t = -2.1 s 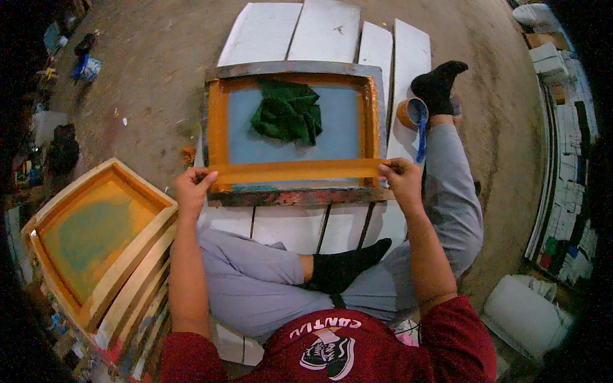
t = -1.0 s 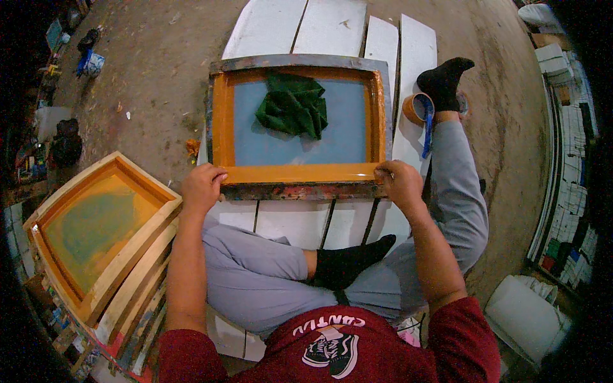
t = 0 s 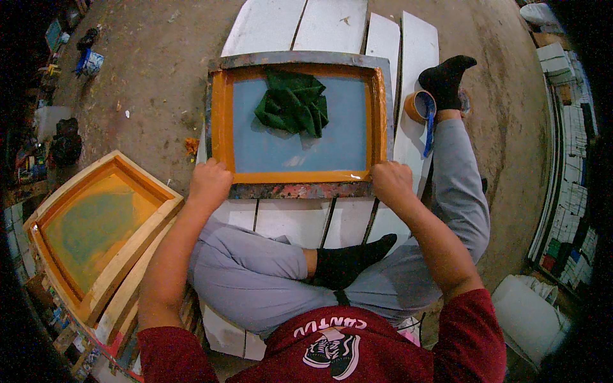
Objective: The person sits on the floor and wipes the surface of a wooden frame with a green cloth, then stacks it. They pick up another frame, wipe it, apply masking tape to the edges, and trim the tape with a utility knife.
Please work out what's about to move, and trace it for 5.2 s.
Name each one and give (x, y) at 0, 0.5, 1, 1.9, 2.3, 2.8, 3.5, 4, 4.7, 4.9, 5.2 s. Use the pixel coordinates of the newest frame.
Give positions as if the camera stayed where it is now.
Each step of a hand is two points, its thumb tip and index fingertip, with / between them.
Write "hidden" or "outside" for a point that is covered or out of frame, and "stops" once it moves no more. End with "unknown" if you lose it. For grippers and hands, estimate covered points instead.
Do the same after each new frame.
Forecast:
green cloth: (292, 103) (292, 103) (292, 103) (292, 103) (292, 103) (292, 103) (287, 142) (260, 154) (300, 155) (356, 152) (310, 162)
left hand: (222, 180)/(221, 181) (224, 180)/(223, 180) (229, 178)/(227, 179) (269, 202)/(269, 178) (250, 199)/(247, 177) (248, 194)/(235, 172) (223, 170)/(214, 161) (226, 167)/(220, 159) (224, 166)/(215, 158) (222, 167)/(214, 160) (220, 166)/(211, 160)
right hand: (380, 179)/(380, 179) (374, 180)/(378, 179) (375, 175)/(377, 178) (331, 198)/(336, 177) (347, 197)/(354, 174) (346, 183)/(353, 165) (284, 177)/(289, 173) (254, 194)/(263, 184) (289, 198)/(308, 178) (339, 200)/(356, 182) (296, 204)/(317, 178)

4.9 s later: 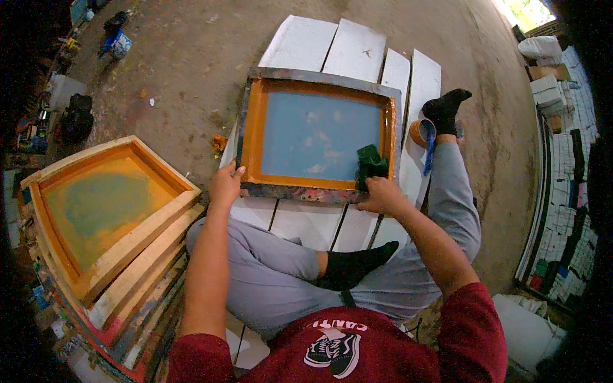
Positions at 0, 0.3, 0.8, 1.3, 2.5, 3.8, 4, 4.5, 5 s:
green cloth: (371, 165) (330, 169) (372, 166) (280, 158) (278, 162) (281, 164) (364, 167) (295, 170) (338, 169)
right hand: (350, 208)/(365, 194) (312, 208)/(331, 187) (347, 209)/(367, 191) (253, 202)/(266, 185) (252, 208)/(262, 184) (262, 210)/(271, 184) (337, 209)/(355, 190) (267, 216)/(277, 187) (310, 214)/(323, 189)

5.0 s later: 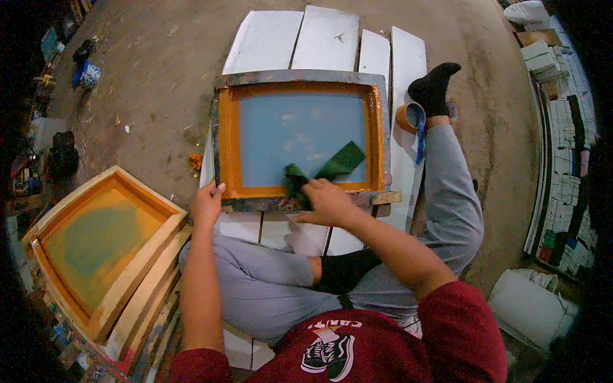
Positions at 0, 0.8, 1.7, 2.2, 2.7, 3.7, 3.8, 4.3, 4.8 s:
green cloth: (321, 171) (268, 175) (345, 172) (364, 101) (357, 98) (292, 102) (294, 105) (351, 92) (362, 160)
right hand: (297, 221)/(309, 192) (246, 223)/(252, 193) (309, 187)/(329, 189) (365, 109)/(366, 103) (358, 103)/(360, 103) (245, 101)/(246, 101) (248, 112)/(248, 111) (353, 105)/(357, 104) (365, 142)/(364, 138)

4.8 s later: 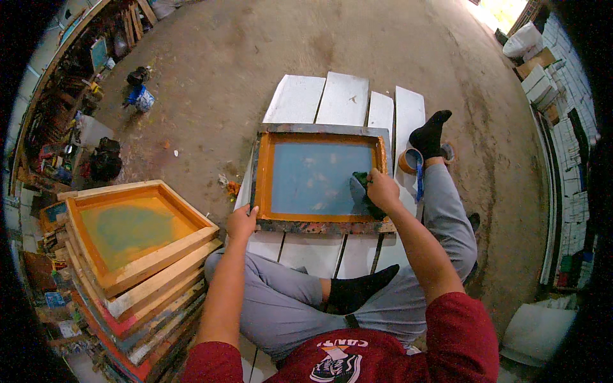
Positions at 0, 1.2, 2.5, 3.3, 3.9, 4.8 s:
taped wooden frame with blue mesh: (322, 178) (322, 179) (321, 189) (317, 191) (319, 183) (313, 187)
green cloth: (365, 191) (349, 195) (349, 195) (349, 195) (349, 195) (413, 194)
left hand: (257, 208)/(248, 204) (329, 240)/(323, 220) (280, 163)/(272, 148) (284, 169)/(272, 156) (344, 248)/(334, 227) (352, 246)/(337, 230)
right hand: (371, 184)/(371, 181) (382, 186)/(381, 168) (377, 209)/(380, 189) (374, 208)/(384, 184) (359, 211)/(369, 184) (407, 213)/(411, 199)

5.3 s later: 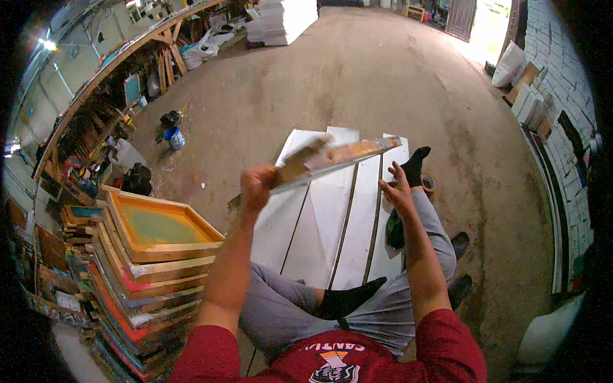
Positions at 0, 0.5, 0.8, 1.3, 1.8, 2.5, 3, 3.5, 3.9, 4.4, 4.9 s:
taped wooden frame with blue mesh: (321, 164) (318, 186) (323, 191) (236, 171) (159, 199) (169, 221) (171, 223) (177, 224) stops
green cloth: (395, 231) (395, 231) (395, 231) (395, 231) (395, 231) (395, 231) (395, 231) (395, 231) (395, 231) (380, 211) (336, 217)
left hand: (267, 173)/(278, 177) (239, 166)/(253, 158) (241, 170)/(245, 168) (166, 136)/(149, 135) (122, 162)/(113, 159) (122, 193)/(109, 185) (126, 197)/(114, 188) (133, 186)/(118, 169) (128, 197)/(120, 182) (133, 204)/(125, 191) (126, 180)/(112, 167)
right hand: (378, 182)/(394, 163) (379, 182)/(381, 173) (387, 202)/(390, 190) (308, 208)/(311, 197) (221, 228)/(218, 216) (215, 251)/(207, 237) (212, 252)/(200, 238) (253, 235)/(254, 222) (351, 218)/(363, 210) (378, 224)/(382, 224) (331, 230)/(332, 224)

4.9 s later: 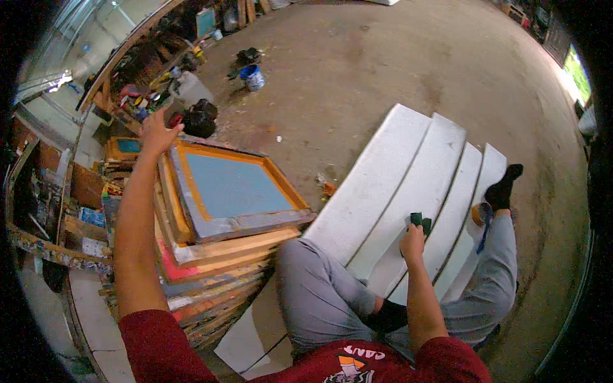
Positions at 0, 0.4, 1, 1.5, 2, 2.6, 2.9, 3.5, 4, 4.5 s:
taped wooden frame with blue mesh: (236, 189) (221, 200) (218, 195) (216, 200) (224, 204) (223, 204) (223, 205) (226, 201) (220, 204) (231, 201)
green cloth: (419, 224) (266, 181) (237, 165) (216, 164) (189, 156) (190, 157) (193, 160) (207, 157) (214, 161) (266, 148)
left hand: (179, 128)/(163, 111) (179, 144)/(171, 140) (179, 144)/(173, 141) (179, 145)/(173, 142) (177, 140)/(174, 139) stops
right hand: (404, 231)/(407, 223) (281, 177)/(286, 172) (241, 164)/(249, 167) (226, 163)/(233, 165) (194, 157)/(200, 155) (196, 157)/(200, 152) (200, 158)/(204, 153) (212, 159)/(216, 155) (228, 163)/(227, 159) (277, 147)/(282, 143)

